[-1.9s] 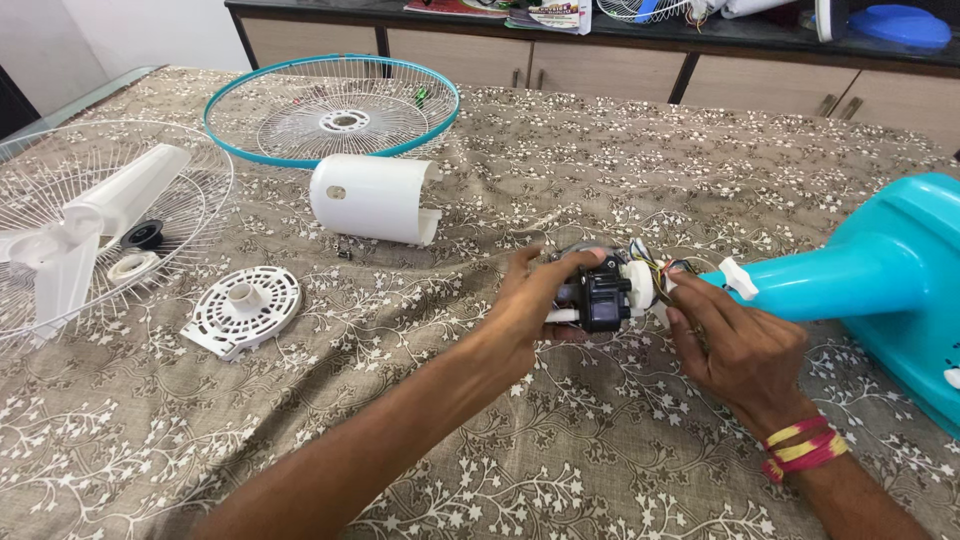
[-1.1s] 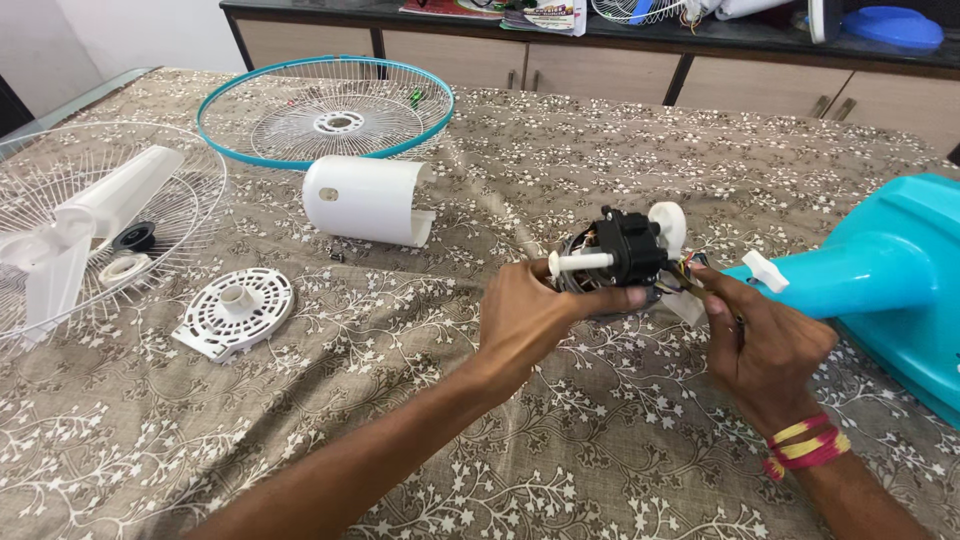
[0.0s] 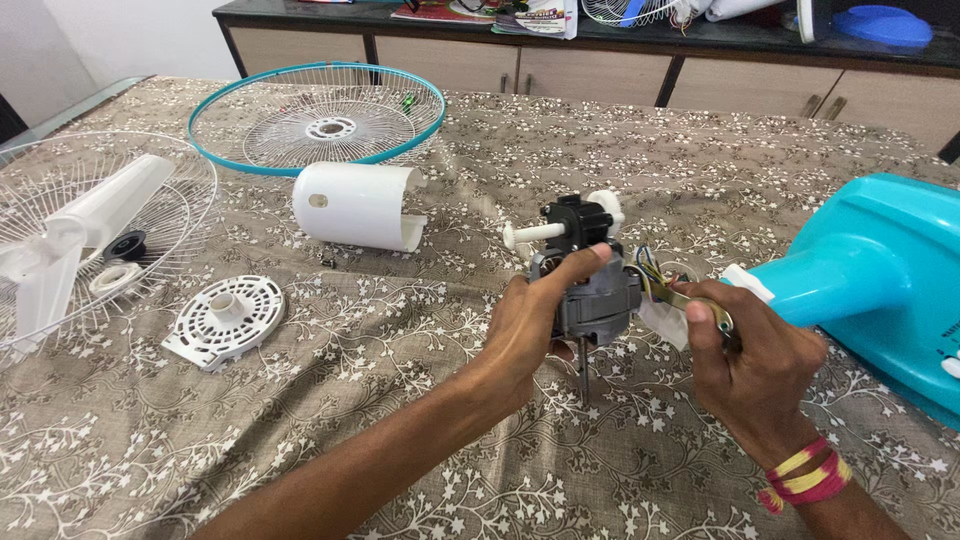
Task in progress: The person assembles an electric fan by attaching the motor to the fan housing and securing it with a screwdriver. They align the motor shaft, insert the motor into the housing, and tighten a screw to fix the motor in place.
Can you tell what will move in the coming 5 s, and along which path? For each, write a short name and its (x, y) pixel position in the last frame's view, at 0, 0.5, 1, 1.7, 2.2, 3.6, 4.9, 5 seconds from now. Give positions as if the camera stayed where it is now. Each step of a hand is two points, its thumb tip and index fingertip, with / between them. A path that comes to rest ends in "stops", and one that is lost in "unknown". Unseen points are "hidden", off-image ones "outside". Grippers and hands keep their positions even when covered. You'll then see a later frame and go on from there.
grey and black fan motor: (588, 282) (583, 292) (580, 293) (566, 291) (573, 283) (549, 292) (537, 288) (538, 288)
teal fan base with neck: (870, 278) (870, 278) (870, 278) (854, 280) (864, 287) (845, 281) (831, 269) (831, 269)
left hand: (583, 263)/(567, 290) (578, 263)/(595, 305) (566, 261)/(584, 298) (548, 252)/(572, 295) (598, 294)/(569, 273) (547, 261)/(560, 285) (528, 243)/(551, 280) (524, 241)/(549, 281)
right hand: (698, 297)/(696, 293) (671, 292)/(710, 238) (725, 289)/(730, 271) (729, 291)/(733, 286) (730, 286)/(736, 291) (687, 301)/(704, 283) (656, 342)/(693, 254) (658, 342)/(694, 253)

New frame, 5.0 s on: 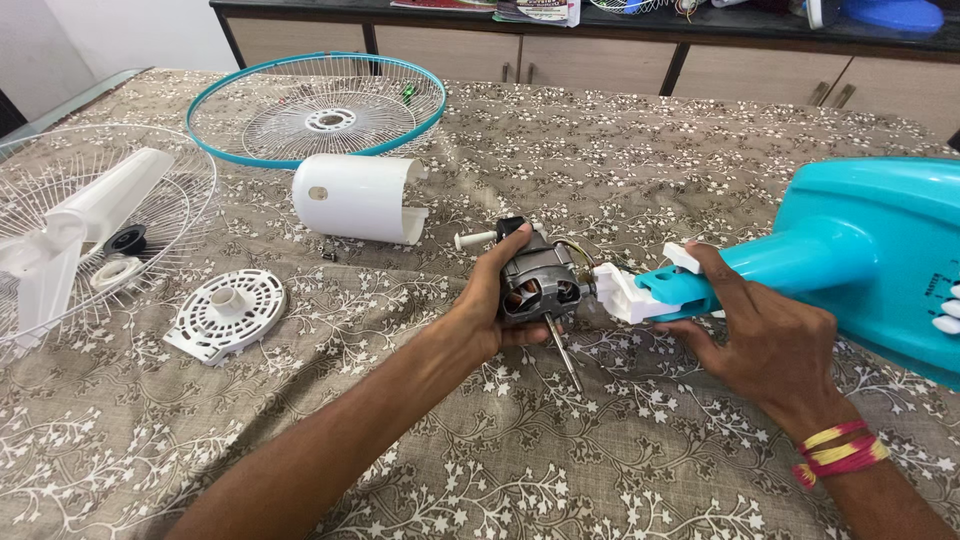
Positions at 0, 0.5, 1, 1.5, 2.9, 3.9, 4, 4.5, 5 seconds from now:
grey and black fan motor: (538, 279) (544, 273) (539, 272) (538, 261) (557, 328) (544, 318) (545, 315) (545, 303) (541, 305)
teal fan base with neck: (833, 258) (842, 271) (841, 279) (849, 279) (839, 264) (831, 269) (832, 266) (840, 267) (832, 269)
left hand: (524, 232)/(549, 272) (533, 240)/(548, 273) (524, 236)/(537, 264) (529, 257)/(517, 251) (544, 338)/(573, 275) (513, 345)/(547, 263) (518, 350)/(545, 263) (527, 334)/(554, 254) (516, 336)/(546, 244)
right hand: (659, 332)/(695, 243) (660, 337)/(702, 260) (657, 342)/(700, 270) (669, 345)/(710, 278) (671, 335)/(704, 269) (653, 317)/(676, 273) (650, 327)/(676, 274) (648, 326)/(678, 272) (600, 401)/(625, 372)

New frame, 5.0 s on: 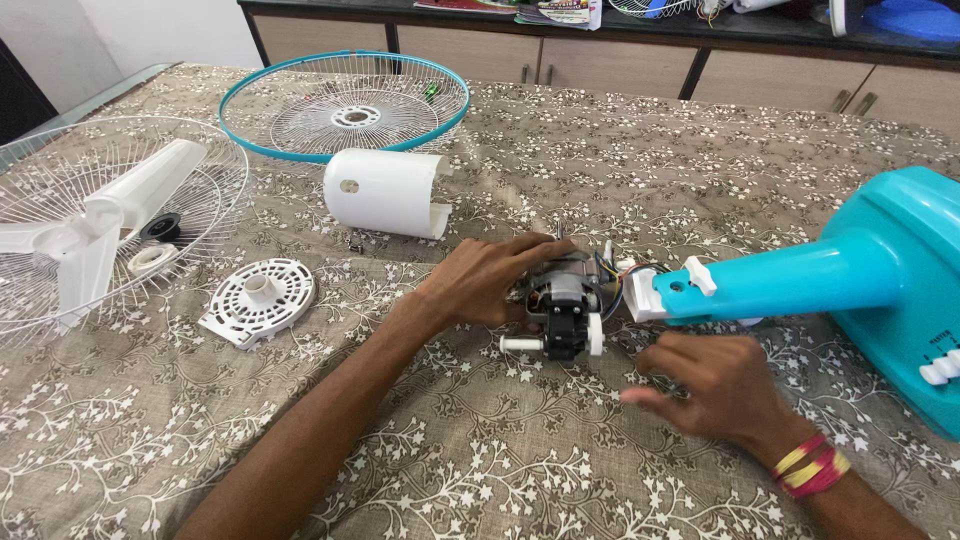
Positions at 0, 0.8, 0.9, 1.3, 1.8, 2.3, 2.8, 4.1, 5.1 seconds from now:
grey and black fan motor: (564, 301) (570, 305) (571, 304) (559, 295) (553, 284) (554, 302) (546, 295) stops
green screwdriver: hidden (637, 378) (638, 383) (625, 399) stops
small metal screw: hidden hidden hidden hidden hidden (621, 350) (657, 335) (352, 250) (358, 249)
left hand: (537, 332)/(570, 241) (547, 388)/(589, 249) (551, 385)/(594, 251) (551, 351)/(575, 240) (551, 332)/(556, 234) (550, 349)/(575, 244) (647, 344)/(659, 325) (348, 248)/(346, 237) (348, 163)/(347, 176)
right hand: (620, 398)/(646, 371) (616, 396)/(621, 379) (613, 403)/(619, 378) (662, 352)/(661, 340) (653, 365)/(627, 343) (644, 368)/(638, 355) (662, 338)/(676, 331) (601, 371)/(617, 362) (634, 347)/(639, 326)

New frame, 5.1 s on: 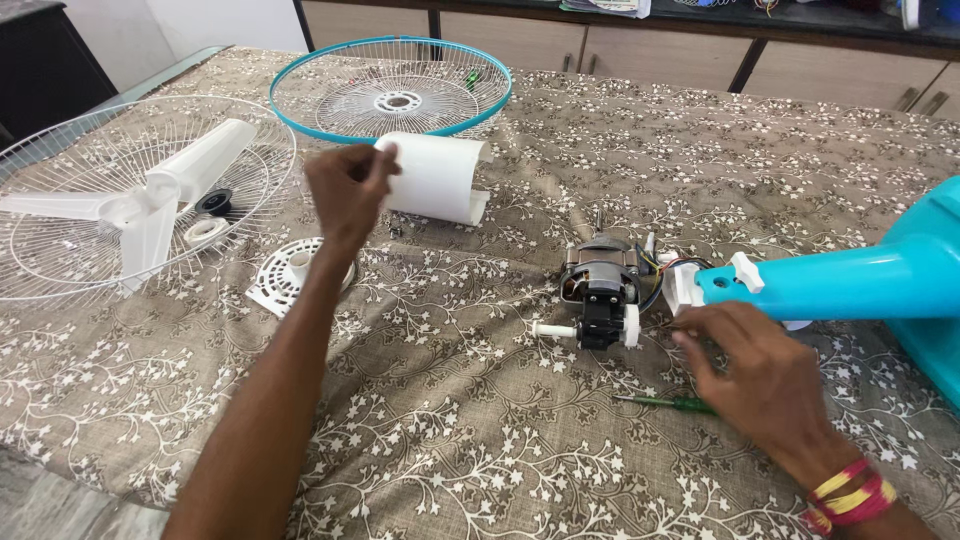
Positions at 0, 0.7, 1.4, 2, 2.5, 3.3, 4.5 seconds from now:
grey and black fan motor: (600, 289) (630, 297) (664, 295) (657, 301) (658, 305) (663, 309) (597, 218)
teal fan base with neck: (909, 280) (914, 249) (735, 131) (626, 107) stops
green screwdriver: (675, 403) (675, 403) (675, 403) (675, 403) (703, 406) (687, 335) (688, 295)
left hand: (395, 147)/(393, 160) (596, 340)/(647, 258) (640, 361)/(609, 246) (641, 369)/(645, 260) (593, 360)/(642, 273) (610, 361)/(659, 277) (638, 260)/(548, 188)
right hand: (674, 343)/(681, 322) (730, 318)/(730, 277) (709, 322)/(681, 221) (716, 286)/(673, 214) (683, 426)/(690, 397) (651, 350)/(657, 377) (700, 311)/(673, 304)

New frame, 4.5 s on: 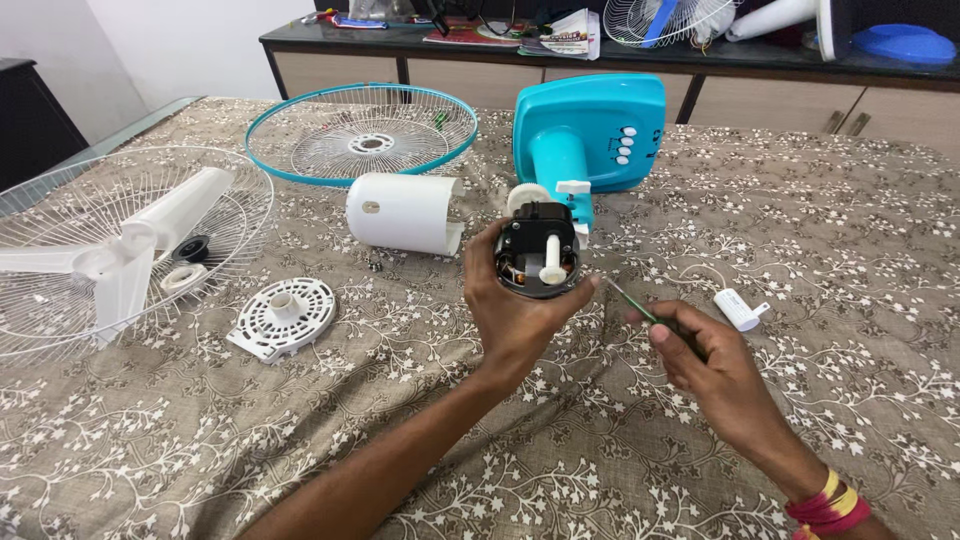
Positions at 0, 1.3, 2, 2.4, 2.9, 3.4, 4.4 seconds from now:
green screwdriver: (645, 312) (615, 324) (598, 327) (599, 327) (600, 327) (605, 333) (631, 328)
left hand: (596, 282)/(509, 219) (595, 300)/(538, 223) (594, 297)/(541, 222) (594, 299)/(535, 221) stops
right hand: (658, 326)/(635, 321) (602, 319)/(624, 307) (586, 324)/(603, 311) (585, 325)/(606, 308) (588, 321)/(608, 311) (599, 326)/(601, 308) (622, 318)/(612, 297)

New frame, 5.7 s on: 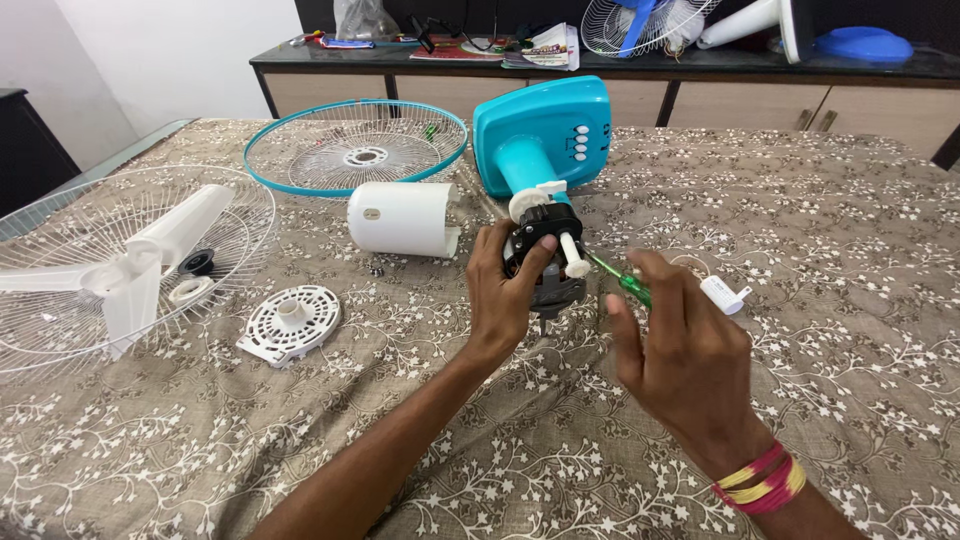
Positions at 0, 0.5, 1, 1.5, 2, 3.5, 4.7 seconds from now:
green screwdriver: (630, 283) (624, 283) (619, 282) (615, 278) (632, 300) (639, 291) (630, 315)
left hand: (551, 244)/(529, 230) (554, 245)/(531, 232) (555, 244)/(529, 230) (558, 243)/(529, 227) (566, 247)/(535, 233) stops
right hand: (617, 293)/(633, 265) (620, 299)/(618, 284) (624, 306)/(622, 293) (618, 300)/(621, 288) (630, 306)/(645, 281) (632, 302)/(646, 270) (628, 306)/(617, 303)

